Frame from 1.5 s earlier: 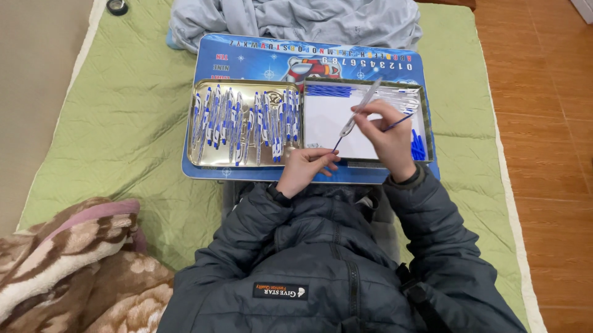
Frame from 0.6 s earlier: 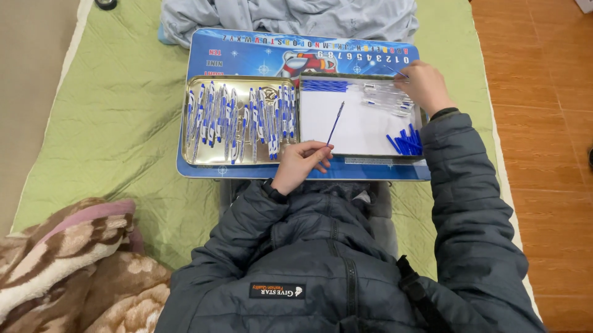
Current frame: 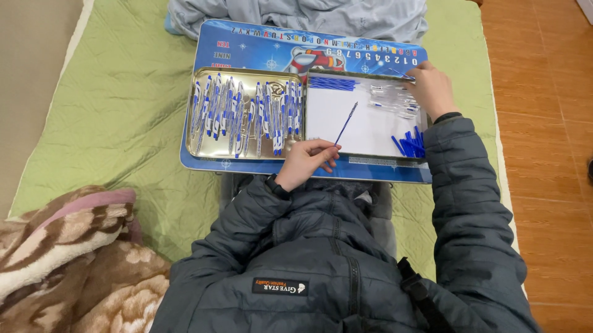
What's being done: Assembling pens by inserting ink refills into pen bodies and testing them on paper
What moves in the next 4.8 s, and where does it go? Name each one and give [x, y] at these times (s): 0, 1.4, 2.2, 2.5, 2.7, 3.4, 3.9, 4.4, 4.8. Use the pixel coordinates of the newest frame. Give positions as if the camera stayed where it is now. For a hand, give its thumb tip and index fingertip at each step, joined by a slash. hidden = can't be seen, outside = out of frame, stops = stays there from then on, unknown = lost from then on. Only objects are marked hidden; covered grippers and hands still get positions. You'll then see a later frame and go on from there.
blue ink refill: [400, 75] [355, 109] [319, 100] [318, 95] [321, 93] [333, 84] [361, 105] [359, 109] [360, 114]
blue ink refill: [346, 124] [337, 120] [325, 91] [322, 90] [321, 88] hidden hidden hidden hidden
left hand: [334, 152]/[340, 149] [334, 148]/[338, 147] [317, 133]/[328, 134] [317, 135]/[329, 136] [315, 134]/[327, 135] [254, 114]/[246, 104] [238, 110]/[232, 103] [221, 113]/[221, 103] [216, 115]/[214, 104]
right hand: [404, 82]/[408, 75] [331, 116]/[323, 116] [330, 100]/[333, 98] [330, 95]/[332, 94] [331, 91]/[334, 88] [331, 92]/[334, 85] [345, 111]/[344, 105] [343, 112]/[342, 109] [341, 115]/[340, 111]

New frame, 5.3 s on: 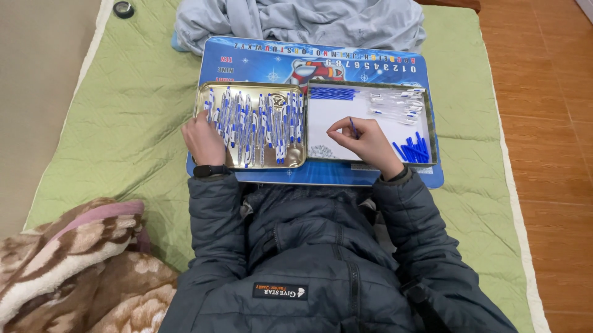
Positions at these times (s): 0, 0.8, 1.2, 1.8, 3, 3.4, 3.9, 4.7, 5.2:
blue ink refill: [353, 128] [348, 135] [349, 138] [352, 149] [370, 125] [362, 135] [380, 133] [370, 133] [364, 134]
clear pen barrel with white clip: [206, 113] [304, 121] [318, 121] [334, 128] [311, 138] [315, 144] [319, 144] [317, 146] [322, 146]
blue pen clicker: hidden [312, 106] [316, 107] [312, 108] [329, 123] [336, 132] [344, 131] [339, 138] [339, 135]
left hand: [210, 126]/[206, 114] [303, 125]/[301, 110] [308, 126]/[309, 112] [320, 126]/[316, 113] [325, 138]/[317, 129] [329, 141]/[321, 136] [332, 144]/[328, 136] [334, 146]/[333, 142] [325, 147]/[331, 139]
right hand: [332, 135]/[329, 132] [338, 134]/[323, 145] [336, 133]/[328, 125] [332, 132]/[326, 122] [358, 126]/[349, 110] [335, 133]/[334, 126] [351, 127]/[348, 122] [343, 132]/[340, 129] [339, 135]/[339, 129]

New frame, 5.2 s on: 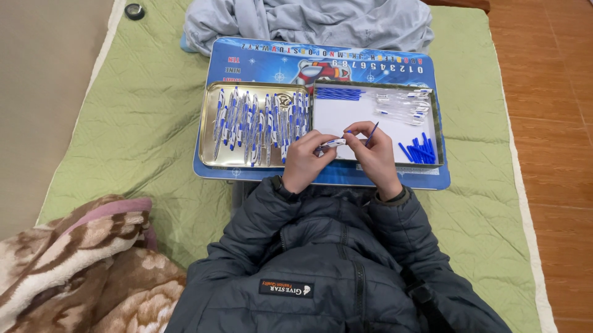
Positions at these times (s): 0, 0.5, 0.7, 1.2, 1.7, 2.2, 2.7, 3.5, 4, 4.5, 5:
blue ink refill: [372, 134] [469, 89] [443, 95] [432, 119] [429, 120] [368, 162] [414, 129] [487, 53] [412, 90] [391, 98] [352, 117]
clear pen barrel with white clip: [331, 144] [319, 137] [319, 137] [318, 137] [320, 140] [340, 156] [361, 135] [438, 46] [397, 96] hidden hidden
blue pen clicker: [347, 135] [426, 92] [421, 97] [427, 135] [427, 140] hidden hidden hidden hidden hidden hidden
blue ink refill: hidden hidden hidden hidden hidden hidden [351, 135] [342, 123] [339, 120] [349, 124] [338, 119]
left hand: [332, 147]/[338, 139] [331, 138]/[330, 127] [331, 139]/[328, 127] [330, 139]/[328, 132] [332, 138]/[333, 132] [335, 141]/[345, 134] [331, 141]/[335, 126] [336, 143]/[343, 136] [335, 144]/[342, 138] [340, 147]/[347, 143] [333, 142]/[341, 137]
right hand: [346, 135]/[346, 129] [433, 89]/[433, 82] [423, 103]/[422, 95] [427, 132]/[428, 127] [427, 134]/[430, 132] [352, 168]/[344, 158] [376, 137]/[372, 126] [435, 46]/[437, 45] [405, 95]/[410, 93] [367, 108]/[358, 101] [345, 126]/[344, 124]

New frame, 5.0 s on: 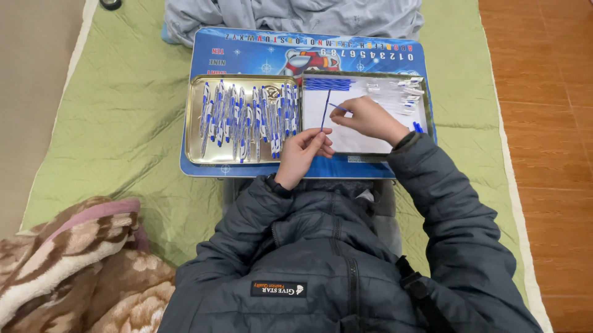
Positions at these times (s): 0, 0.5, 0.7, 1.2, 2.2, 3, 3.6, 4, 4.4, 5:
blue ink refill: [340, 108] [332, 111] [333, 110] [342, 70] hidden [336, 89] [341, 96] [334, 103] [333, 110] [345, 117]
blue ink refill: [325, 111] [322, 111] [321, 109] [326, 91] [316, 87] hidden hidden hidden hidden hidden
clear pen barrel with white clip: hidden hidden hidden hidden [202, 111] [202, 111] [205, 102] [201, 102] [217, 98] [309, 131]
left hand: [322, 134]/[330, 129] [320, 134]/[328, 129] [319, 133]/[327, 128] [305, 127]/[305, 111] [304, 130]/[312, 122] [243, 117]/[235, 106] [213, 127]/[214, 111] [214, 120]/[207, 111] [218, 112]/[217, 100] [309, 131]/[316, 124]
right hand: [334, 118]/[332, 116] [326, 129]/[330, 125] [325, 122]/[326, 123] [319, 86]/[318, 81] [323, 94]/[326, 91] [328, 93]/[327, 88] [330, 102]/[328, 99] [325, 110]/[323, 107] [322, 113]/[319, 113] [320, 121]/[314, 115]

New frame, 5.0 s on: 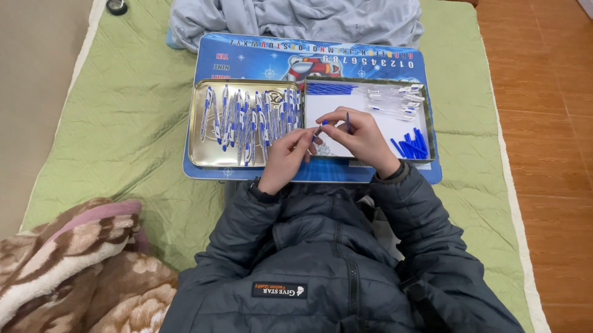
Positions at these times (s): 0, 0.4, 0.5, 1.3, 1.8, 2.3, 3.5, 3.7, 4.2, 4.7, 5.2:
blue ink refill: [348, 123] [362, 118] [360, 126] [333, 154] [349, 139] [358, 132] [410, 129] [396, 132] [383, 132] [376, 135] [372, 130]
clear pen barrel with white clip: [314, 135] [316, 131] [314, 129] [307, 132] [318, 144] [325, 144] [303, 132] [306, 132] [310, 131] [319, 146] [335, 128]
blue pen clicker: [325, 123] [326, 118] [319, 114] [291, 116] [318, 131] [335, 133] [399, 135] [389, 141] hidden hidden hidden
left hand: [313, 136]/[319, 129] [312, 133]/[313, 128] [309, 132]/[313, 124] [303, 131]/[302, 124] [321, 144]/[318, 133] [330, 147]/[322, 139] [308, 135]/[305, 125] [310, 135]/[307, 125] [312, 137]/[309, 129] [317, 142]/[313, 121] [309, 133]/[309, 125]
right hand: [324, 126]/[318, 120] [353, 117]/[334, 119] [350, 123]/[334, 125] [319, 144]/[313, 133] [335, 136]/[324, 135] [337, 137]/[332, 128] [399, 134]/[397, 128] [388, 138]/[388, 134] [380, 145]/[383, 142] [362, 140]/[359, 137] [352, 135]/[351, 123]

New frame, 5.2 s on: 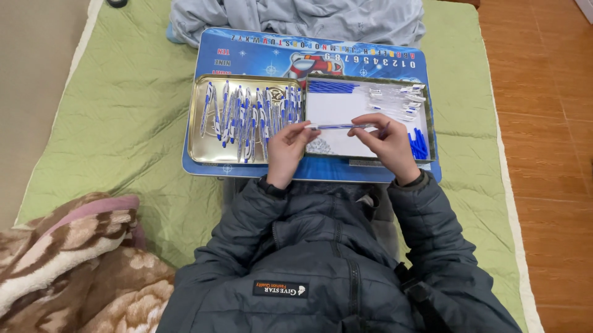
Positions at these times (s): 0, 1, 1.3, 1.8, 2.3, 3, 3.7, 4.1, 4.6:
blue ink refill: [373, 130] [508, 73] [419, 83] [410, 91] [358, 120] [345, 129] [334, 137] [337, 135] [357, 97]
clear pen barrel with white clip: [337, 127] [457, 57] [402, 86] [397, 98] hidden hidden hidden hidden hidden
blue ink refill: [334, 127] [341, 117] [336, 121] [331, 117] [327, 132] [321, 111] [319, 107] [321, 108] [324, 109]
left hand: [310, 131]/[310, 123] [348, 123]/[349, 113] [342, 120]/[344, 109] [334, 116]/[338, 102] [341, 122]/[345, 115] [328, 112]/[334, 102] [321, 105]/[324, 98] [321, 107]/[324, 99] [326, 112]/[325, 101]
right hand: [354, 135]/[353, 122] [464, 67]/[454, 62] [414, 92]/[416, 77] [407, 107]/[408, 98] [340, 117]/[336, 110] [341, 137]/[342, 135] [331, 150]/[335, 148] [334, 149]/[337, 148] [340, 99]/[331, 104]

